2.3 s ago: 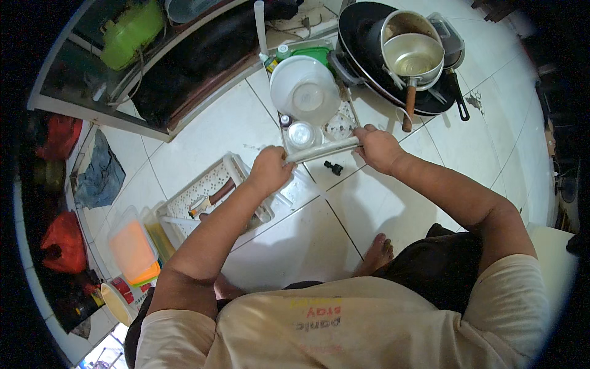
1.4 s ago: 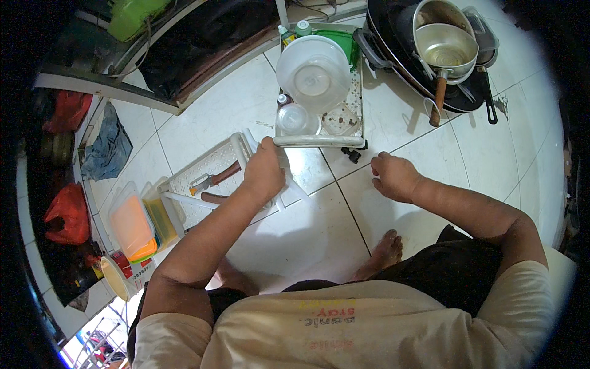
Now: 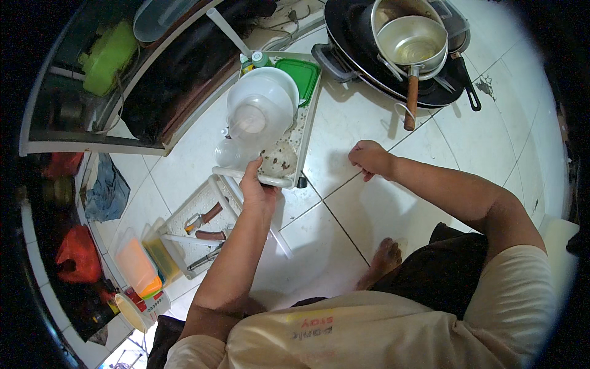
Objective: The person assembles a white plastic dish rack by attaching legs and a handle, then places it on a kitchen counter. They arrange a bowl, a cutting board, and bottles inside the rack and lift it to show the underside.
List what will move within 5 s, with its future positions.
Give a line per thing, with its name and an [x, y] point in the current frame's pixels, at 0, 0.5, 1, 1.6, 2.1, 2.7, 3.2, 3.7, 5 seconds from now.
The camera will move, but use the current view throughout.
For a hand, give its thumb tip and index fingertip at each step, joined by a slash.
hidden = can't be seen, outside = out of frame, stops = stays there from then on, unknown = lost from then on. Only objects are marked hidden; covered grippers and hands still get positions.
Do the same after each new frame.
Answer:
white plastic dish rack with bowls and bottles: [272, 122] [272, 118] [218, 161] [167, 220] [176, 211] [179, 210] [184, 204] [191, 197] [201, 188]
left hand: [260, 157]/[264, 155] [245, 158]/[247, 152] [199, 172]/[191, 175] [162, 203]/[161, 188] [178, 213]/[180, 200] [179, 209]/[183, 198] [183, 204]/[186, 195] [193, 200]/[190, 191] [203, 197]/[202, 197]
right hand: [349, 161]/[352, 162] [353, 157]/[356, 161] [333, 188]/[333, 188] [173, 236]/[178, 225] [175, 219]/[173, 210] [177, 216]/[177, 209] [177, 211]/[179, 201] [182, 206]/[184, 197] [194, 203]/[194, 193]

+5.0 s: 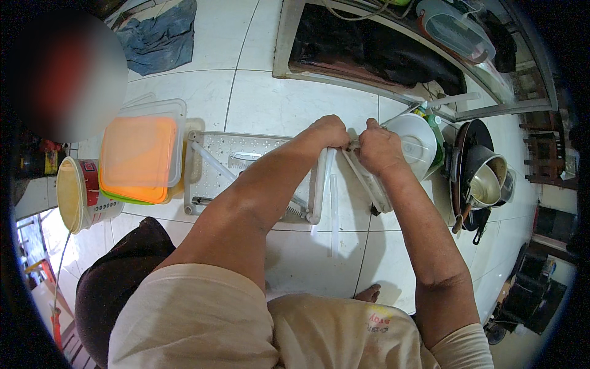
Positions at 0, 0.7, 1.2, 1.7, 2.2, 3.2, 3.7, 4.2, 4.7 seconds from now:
white plastic dish rack with bowls and bottles: [401, 155] [403, 162] [404, 163] [407, 160] [408, 157] [427, 160] [438, 161] [459, 170] [469, 172]
black caster wheel: hidden hidden hidden hidden hidden hidden hidden [447, 218] [461, 192]
left hand: [342, 146]/[335, 144] [343, 149]/[341, 149] [343, 153]/[343, 151] [346, 152]/[341, 151] [345, 155]/[343, 152] [372, 162]/[372, 158] [383, 163]/[386, 155] [400, 163]/[398, 131] [430, 192]/[427, 189]
right hand: [361, 151]/[368, 143] [357, 158]/[362, 155] [356, 164]/[358, 158] [359, 161]/[359, 153] [358, 163]/[358, 161] [416, 226]/[429, 217] [411, 220]/[420, 214] [448, 202]/[442, 202] [466, 176]/[461, 181]

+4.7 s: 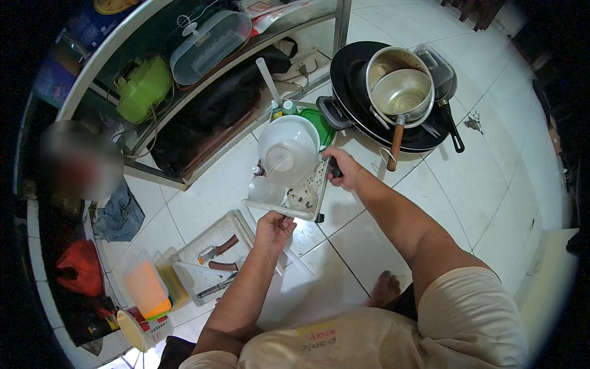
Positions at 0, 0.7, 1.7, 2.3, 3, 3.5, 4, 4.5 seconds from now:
white plastic dish rack with bowls and bottles: [290, 164] [279, 165] [259, 169] [266, 170] [267, 181] [273, 184] [271, 186] [271, 189]
black caster wheel: [335, 169] [323, 185] [314, 184] [340, 160] [336, 170] [339, 173] stops
left hand: [282, 212]/[286, 208] [260, 200]/[261, 191] [237, 203]/[238, 193] [238, 204]/[239, 195] [240, 207]/[245, 205] [239, 210]/[252, 209] [211, 177]/[225, 181] [222, 187]/[232, 193]
right hand: [324, 151]/[325, 160] [308, 177]/[312, 174] [292, 175]/[295, 180] [331, 137]/[328, 148] [325, 158]/[327, 160] [330, 158]/[332, 161] [331, 163]/[332, 166] [329, 163]/[330, 167]

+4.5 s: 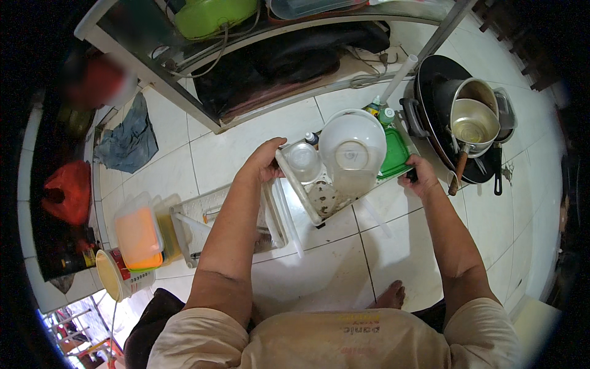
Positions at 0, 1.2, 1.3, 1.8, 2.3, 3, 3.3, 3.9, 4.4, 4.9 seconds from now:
white plastic dish rack with bowls and bottles: [346, 161] [275, 205] [275, 205] [275, 205] [284, 196] [289, 196] [291, 196] [293, 190] [291, 188] [290, 185]
black caster wheel: [412, 174] [233, 157] [227, 157] [213, 158] [251, 175] [260, 189] [260, 189] [260, 184] [257, 180] [257, 176]
left hand: [285, 138]/[290, 149] [244, 147]/[252, 143] [225, 143]/[239, 134] [216, 155]/[224, 151] [249, 179]/[247, 180] [263, 193]/[270, 193] [265, 194]/[274, 192] [264, 183]/[277, 180] [263, 175]/[273, 177] [267, 167]/[264, 173]
right hand: [408, 158]/[407, 163] [227, 151]/[234, 149] [225, 149]/[231, 148] [235, 199]/[239, 183] [257, 205]/[256, 194] [263, 217]/[265, 202] [267, 215]/[267, 200] [268, 208]/[269, 192] [267, 204]/[269, 191] [264, 199]/[266, 188]

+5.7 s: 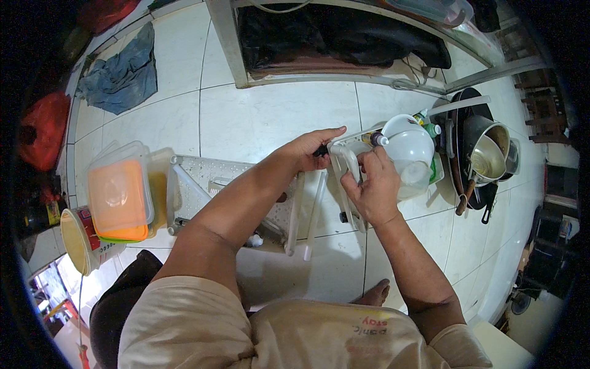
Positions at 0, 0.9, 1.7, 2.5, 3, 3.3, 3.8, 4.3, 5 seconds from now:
white plastic dish rack with bowls and bottles: [387, 168] [385, 175] [391, 177] [394, 180] [396, 182] [396, 182] [385, 179] stops
black caster wheel: [321, 150] [316, 153] hidden hidden hidden [308, 163] [310, 160] [312, 153] [314, 163]
left hand: [342, 131]/[337, 145] [329, 152]/[327, 157] [354, 230]/[348, 222] [352, 224]/[350, 216] [346, 232]/[340, 221] [320, 172]/[325, 158] [320, 159]/[324, 158] [321, 150]/[328, 148] [326, 160]/[327, 160]

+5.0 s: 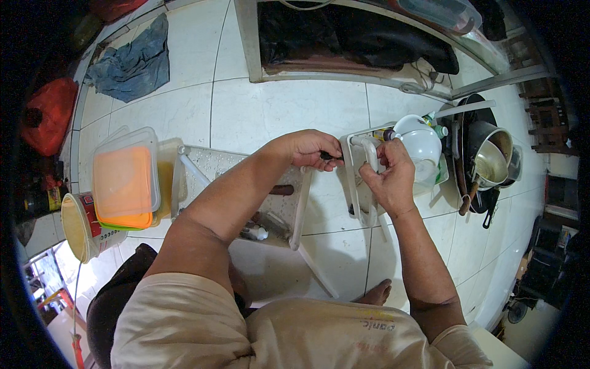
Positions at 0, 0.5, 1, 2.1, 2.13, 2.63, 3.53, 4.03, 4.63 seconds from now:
black caster wheel: [328, 155] [332, 148] [327, 143] [329, 148] [329, 147] [335, 146] stops
left hand: [340, 152]/[341, 153] [341, 144]/[350, 139] [338, 139]/[346, 138] [338, 140]/[342, 140] [337, 139]/[342, 139] [341, 134]/[347, 139] [345, 133]/[355, 137] stops
right hand: [368, 166]/[381, 158] [368, 166]/[380, 159] [369, 169]/[381, 161] [366, 169]/[379, 161] [366, 169]/[379, 161] [371, 166]/[383, 158] [374, 164]/[387, 156] [372, 163]/[383, 154] [381, 162]/[390, 144]

